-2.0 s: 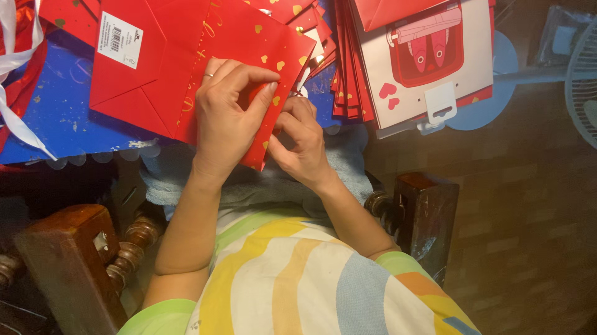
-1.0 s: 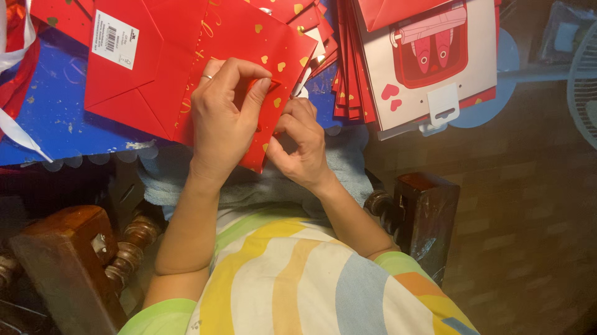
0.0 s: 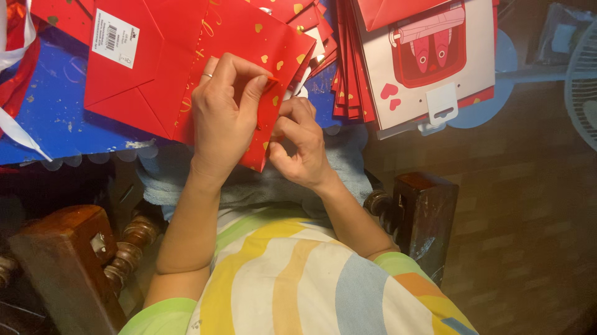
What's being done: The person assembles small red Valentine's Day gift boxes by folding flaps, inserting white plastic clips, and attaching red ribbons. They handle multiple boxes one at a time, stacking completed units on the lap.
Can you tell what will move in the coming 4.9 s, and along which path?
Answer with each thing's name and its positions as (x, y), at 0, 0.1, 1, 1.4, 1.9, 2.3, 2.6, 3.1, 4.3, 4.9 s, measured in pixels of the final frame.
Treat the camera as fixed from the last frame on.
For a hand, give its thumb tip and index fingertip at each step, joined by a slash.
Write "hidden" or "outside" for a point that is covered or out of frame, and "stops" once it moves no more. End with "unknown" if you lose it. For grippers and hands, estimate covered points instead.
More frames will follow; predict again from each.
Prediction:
red Valentine's gift bag with gold hearts: (197, 71) (198, 71) (195, 73) (197, 72) (198, 73) (194, 75) (181, 78) (171, 73) (182, 75) (180, 73)
red satin ribbon handle: (242, 91) (240, 92) (237, 101) (239, 99) (233, 89) (241, 99) (223, 83) (220, 84) (235, 100) (227, 83)
left hand: (263, 75)/(256, 75) (261, 73)/(255, 75) (268, 87)/(265, 83) (268, 85)/(264, 78) (255, 73)/(250, 67) (246, 139)/(228, 117) (249, 152)/(233, 117) (229, 130)/(206, 98) (236, 122)/(238, 98) (260, 114)/(258, 95)
right hand: (274, 148)/(279, 138) (276, 142)/(277, 135) (286, 92)/(290, 90) (286, 92)/(289, 91) (295, 87)/(289, 84) (297, 99)/(291, 75) (283, 122)/(286, 81) (248, 130)/(247, 105) (291, 114)/(294, 93) (287, 104)/(291, 87)

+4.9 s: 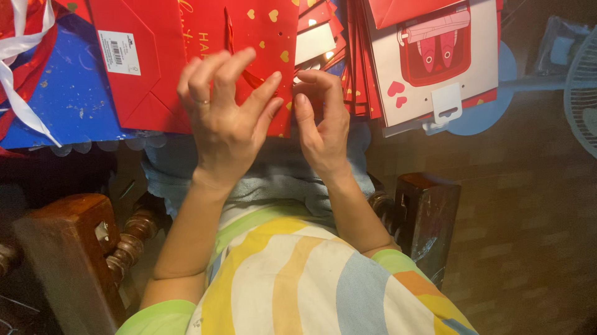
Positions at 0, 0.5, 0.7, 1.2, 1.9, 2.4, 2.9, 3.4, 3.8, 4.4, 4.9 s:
red satin ribbon handle: (243, 70) (240, 78) (238, 82) (241, 91) (240, 93) (240, 96) (237, 96) (221, 86) (229, 99) (229, 100) (210, 104)
left hand: (273, 102)/(273, 82) (257, 80)/(247, 80) (265, 84)/(246, 70) (268, 88)/(259, 86) (268, 88)/(258, 87) (268, 93)/(261, 87) (268, 93)/(260, 86) (249, 77)/(241, 77) (264, 91)/(257, 85) (262, 89)/(257, 85) (249, 85)/(242, 87)
right hand: (299, 94)/(304, 77) (291, 95)/(300, 77) (289, 95)/(299, 79) (286, 96)/(293, 81) (284, 96)/(288, 81) (287, 101)/(287, 83) (287, 101)/(287, 82) (278, 105)/(284, 81) (275, 105)/(284, 79) (274, 108)/(283, 78) (269, 114)/(273, 79)

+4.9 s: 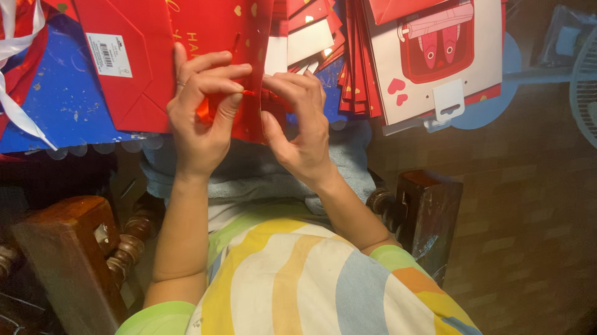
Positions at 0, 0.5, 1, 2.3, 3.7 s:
red satin ribbon handle: (204, 107) (196, 103) (189, 102) (211, 104) (209, 114)
left hand: (244, 87)/(237, 89) (234, 86)/(227, 87) (228, 83)/(223, 84) (248, 91)/(241, 83) (246, 94)/(235, 91)
right hand: (266, 116)/(269, 80) (253, 96)/(250, 74) (264, 92)/(262, 82) (261, 101)/(259, 89) (258, 103)/(261, 80)

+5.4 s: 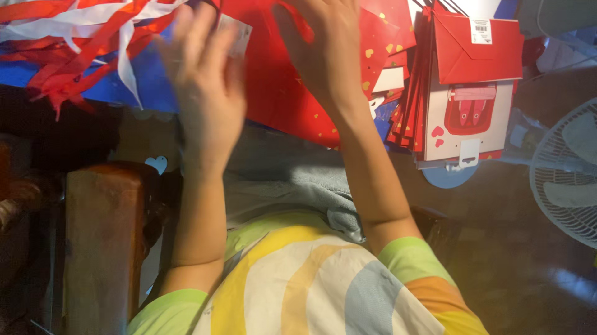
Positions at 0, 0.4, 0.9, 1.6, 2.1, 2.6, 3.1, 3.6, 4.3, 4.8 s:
red Valentine's gift bag with gold hearts: (298, 65) (309, 67) (326, 71) (428, 64) (358, 55) (350, 52) (353, 57) (343, 58) stops
red satin ribbon handle: hidden hidden hidden hidden (398, 101) (400, 86) (398, 96) (397, 85) stops
left hand: (239, 59)/(232, 29) (337, 106)/(340, 76) (364, 140)/(373, 120) (358, 139)/(362, 134) (379, 102)/(390, 88) (392, 84)/(392, 79) (406, 82)/(404, 78) (394, 87)/(386, 88) (395, 86)/(388, 81) (395, 92)/(383, 82)
right hand: (285, 19)/(289, 7) (409, 87)/(406, 77) (393, 94)/(382, 88) (432, 104)/(439, 102) (399, 121)/(403, 107) (390, 99)/(395, 88) (405, 93)/(397, 87) (397, 92)/(388, 86) stops

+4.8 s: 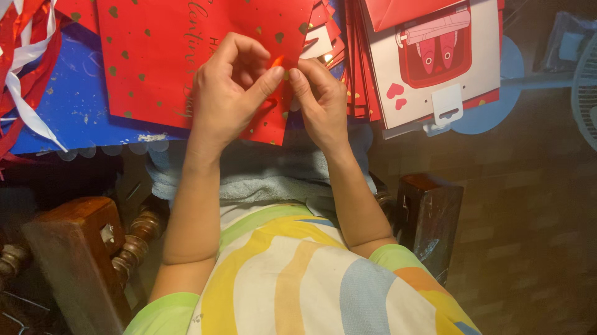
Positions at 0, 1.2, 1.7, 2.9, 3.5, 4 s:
red satin ribbon handle: (274, 67) (261, 88) (260, 90) (259, 90) (255, 80) (259, 84)
left hand: (280, 73)/(262, 65) (266, 64)/(259, 64) (263, 64)/(256, 64) (264, 58)/(259, 61) (251, 67)/(250, 69) (261, 59)/(257, 60)
right hand: (291, 71)/(282, 62) (280, 122)/(281, 108) (274, 125)/(278, 109) (276, 113)/(278, 104) (276, 117)/(276, 99) (279, 116)/(275, 104)

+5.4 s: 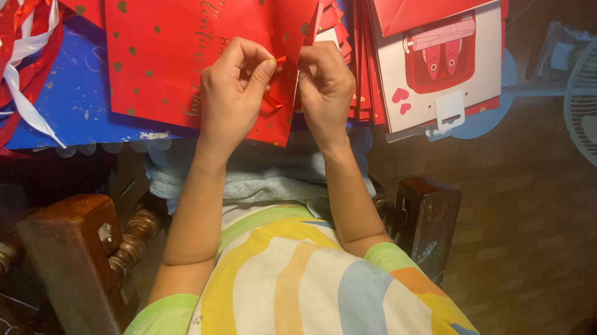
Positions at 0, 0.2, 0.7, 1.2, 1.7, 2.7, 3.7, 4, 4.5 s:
red Valentine's gift bag with gold hearts: (207, 54) (208, 55) (210, 54) (208, 57) (204, 66) (207, 73) (297, 66) (211, 79) (222, 46)
red satin ribbon handle: (271, 79) (273, 79) (268, 73) (259, 69) (243, 62) (258, 96) (298, 113) (313, 119) (268, 83)
left hand: (273, 59)/(268, 61) (275, 59)/(271, 53) (289, 63)/(287, 45) (276, 60)/(270, 37) (257, 57)/(244, 25) (210, 62)/(208, 44) (197, 153)/(194, 159) (189, 192)/(174, 193) (276, 103)/(258, 62)
right hand: (299, 61)/(295, 55) (300, 62)/(294, 57) (298, 59)/(295, 52) (314, 62)/(317, 39) (286, 119)/(284, 100) (308, 133)/(287, 100) (342, 115)/(351, 102) (304, 124)/(306, 116) (310, 97)/(324, 63)

